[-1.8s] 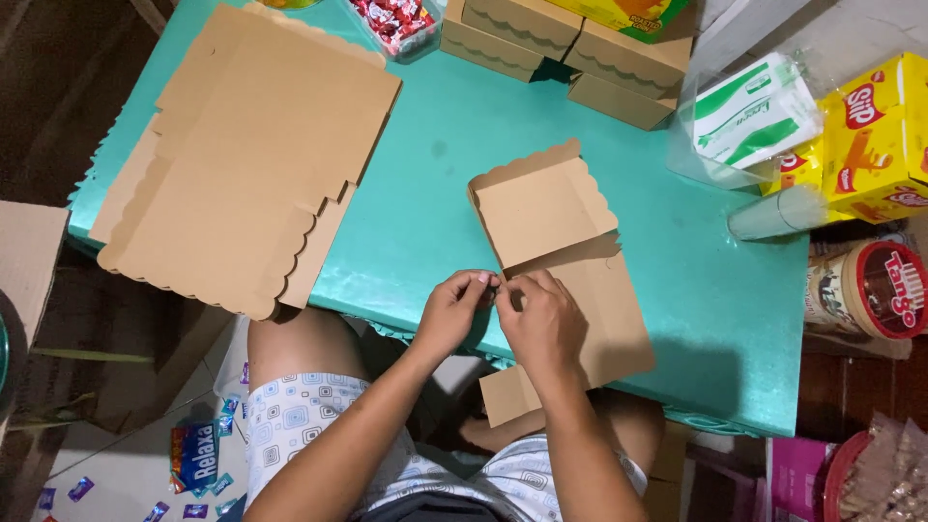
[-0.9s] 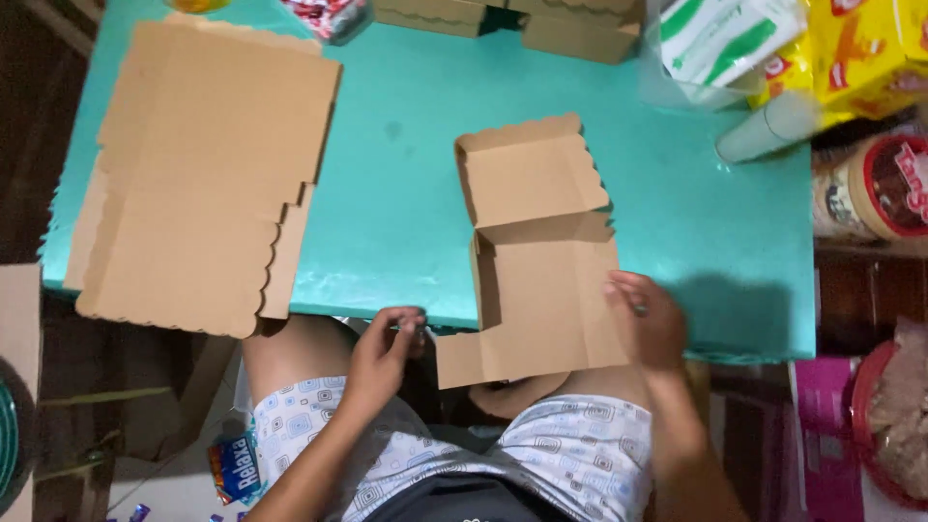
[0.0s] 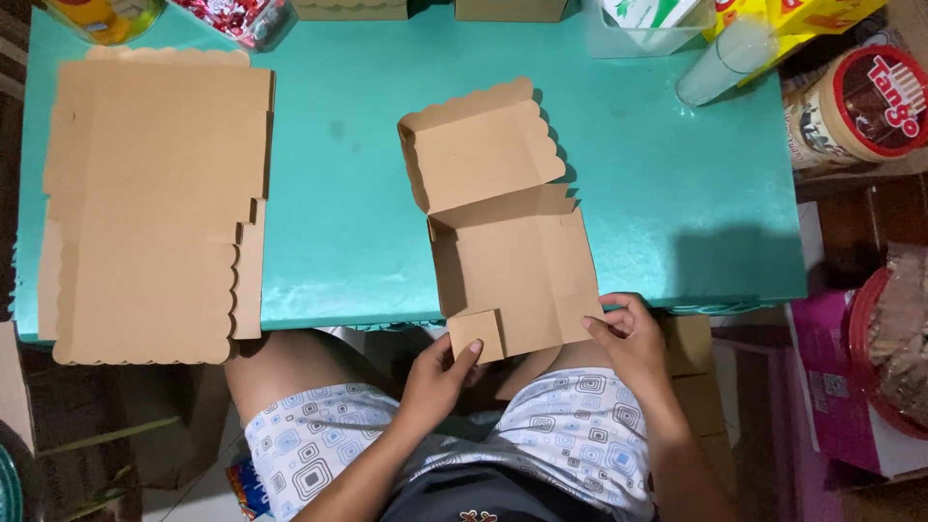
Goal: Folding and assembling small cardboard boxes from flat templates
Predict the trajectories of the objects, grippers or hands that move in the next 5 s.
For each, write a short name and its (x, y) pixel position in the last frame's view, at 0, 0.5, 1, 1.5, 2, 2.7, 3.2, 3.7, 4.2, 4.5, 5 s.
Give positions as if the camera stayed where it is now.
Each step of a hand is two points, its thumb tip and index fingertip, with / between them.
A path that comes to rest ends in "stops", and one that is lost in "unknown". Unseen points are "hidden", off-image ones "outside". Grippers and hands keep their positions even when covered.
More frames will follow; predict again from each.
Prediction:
brown cardboard box with scalloped lid: (502, 229) (511, 226) (501, 225) (495, 212) (493, 205) (491, 203) (490, 203) (491, 204) (503, 211) stops
left hand: (475, 348)/(481, 346) (451, 331)/(449, 346) (440, 299)/(433, 315) (434, 302)/(435, 312) (434, 302)/(441, 310) (429, 299)/(438, 309) (427, 298)/(436, 308) (427, 297)/(433, 307) stops
right hand: (589, 325)/(601, 304) (522, 366)/(541, 352) (466, 359)/(481, 365) (465, 306)/(468, 309) (466, 293)/(464, 299) (461, 292)/(459, 297) (457, 291)/(455, 296) (462, 312)/(456, 300) (451, 317)/(449, 301) stops

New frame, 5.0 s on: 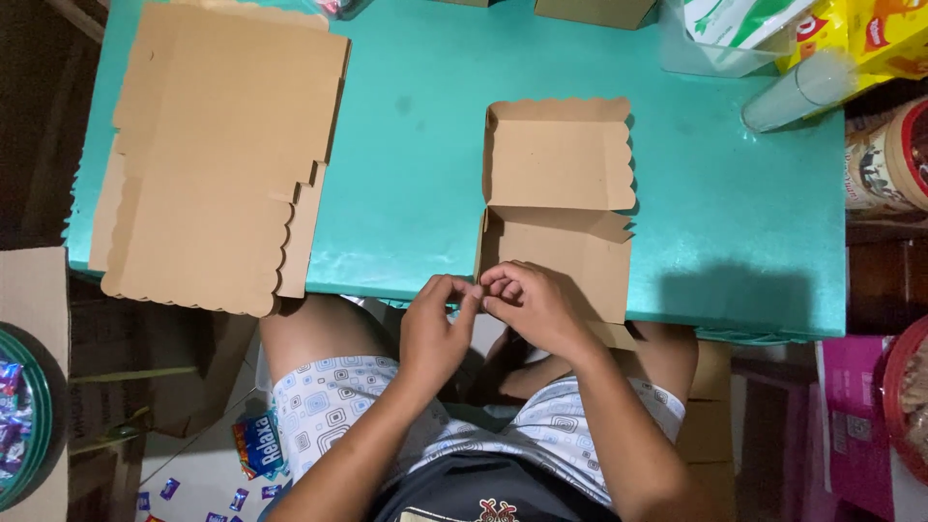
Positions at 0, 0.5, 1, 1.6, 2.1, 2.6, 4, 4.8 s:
brown cardboard box with scalloped lid: (557, 218) (567, 224) (531, 220) (517, 224) stops
left hand: (479, 291)/(472, 296) (472, 300)/(459, 301) (449, 303)/(439, 310) (546, 352)/(528, 320) (531, 301)/(532, 319) (544, 293)/(552, 308) (544, 294)/(553, 307) (550, 288)/(546, 298)
right hand: (487, 307)/(486, 291) (600, 290)/(606, 267) (626, 317)/(627, 312) (621, 279)/(624, 275) (622, 279)/(625, 272) (595, 282)/(597, 286) (581, 291)/(583, 292) (554, 309)/(566, 299)

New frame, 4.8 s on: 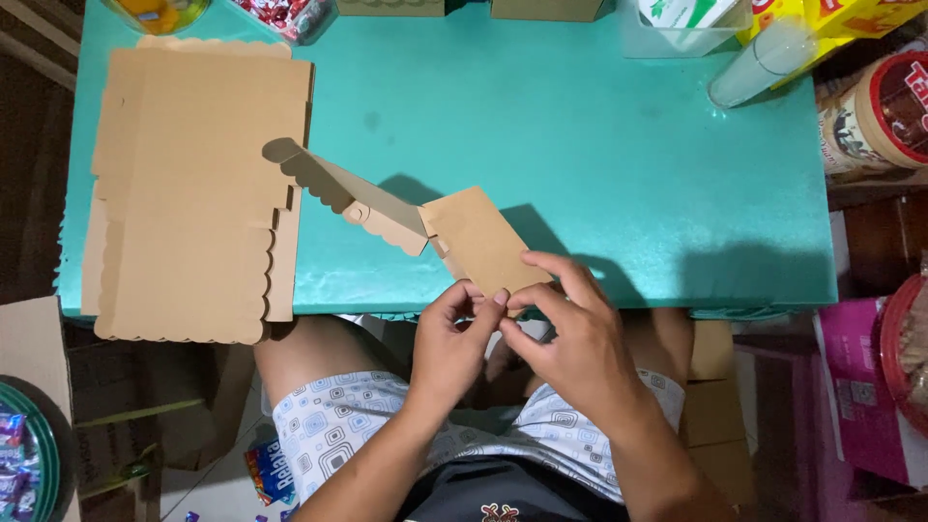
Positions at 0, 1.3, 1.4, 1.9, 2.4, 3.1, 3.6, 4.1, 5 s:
brown cardboard box with scalloped lid: (467, 239) (471, 250) (474, 249) (472, 251) (462, 253) (463, 258) (467, 256) (466, 256) (467, 265)
left hand: (502, 296)/(499, 307) (430, 241)/(440, 240) (438, 248)/(447, 248) (464, 271)/(472, 272) (434, 270)/(450, 268) (476, 264)/(480, 265) (478, 268)/(477, 271) stops
right hand: (503, 318)/(513, 307) (540, 326)/(530, 286) (529, 320)/(527, 277) (489, 273)/(493, 262) (463, 284)/(472, 244) (491, 254)/(494, 258) (493, 255)/(495, 259) (492, 258)/(494, 262) (481, 259)/(480, 256)

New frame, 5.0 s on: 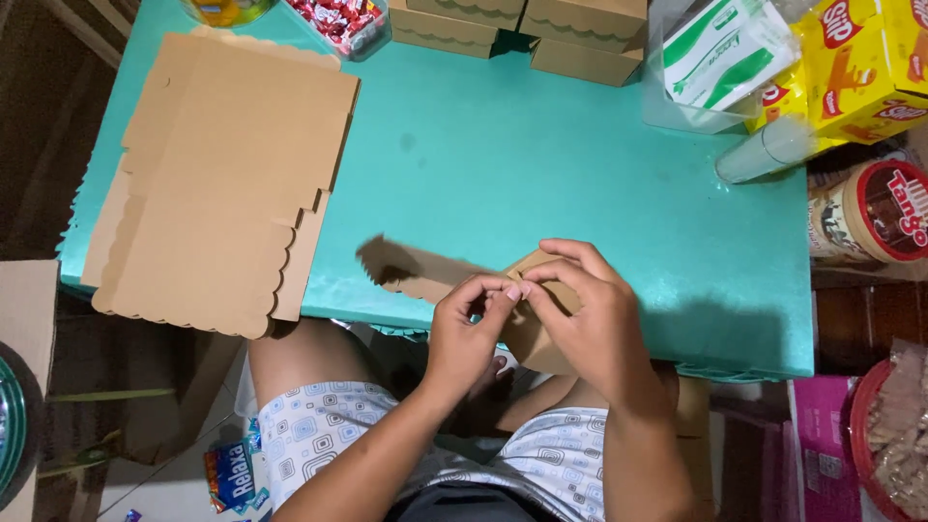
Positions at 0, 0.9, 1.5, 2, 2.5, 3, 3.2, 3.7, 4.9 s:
brown cardboard box with scalloped lid: (516, 290) (521, 294) (520, 296) (535, 300) (563, 315) (622, 324) (620, 326) (624, 321) (617, 316)
left hand: (519, 294)/(521, 298) (506, 286)/(507, 286) (506, 286)/(512, 291) (433, 284)/(457, 302) (419, 258)/(451, 283) (426, 241)/(457, 276) (441, 239)/(460, 269) (451, 254)/(463, 272) (463, 274)/(468, 270)
right hand: (529, 286)/(528, 283) (509, 317)/(523, 276) (506, 309)/(518, 271) (550, 308)/(565, 263) (583, 334)/(593, 281) (486, 265)/(492, 230) (475, 250)/(472, 244) (500, 249)/(488, 251) (488, 262)/(485, 261)

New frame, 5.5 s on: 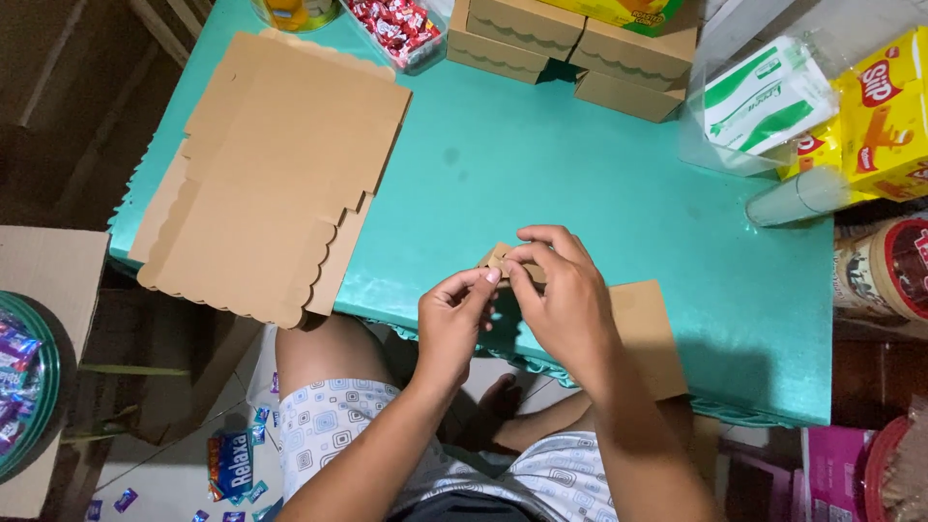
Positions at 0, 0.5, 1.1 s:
right hand: (513, 266)/(511, 267) (509, 276)/(506, 271) (514, 289)/(515, 269)

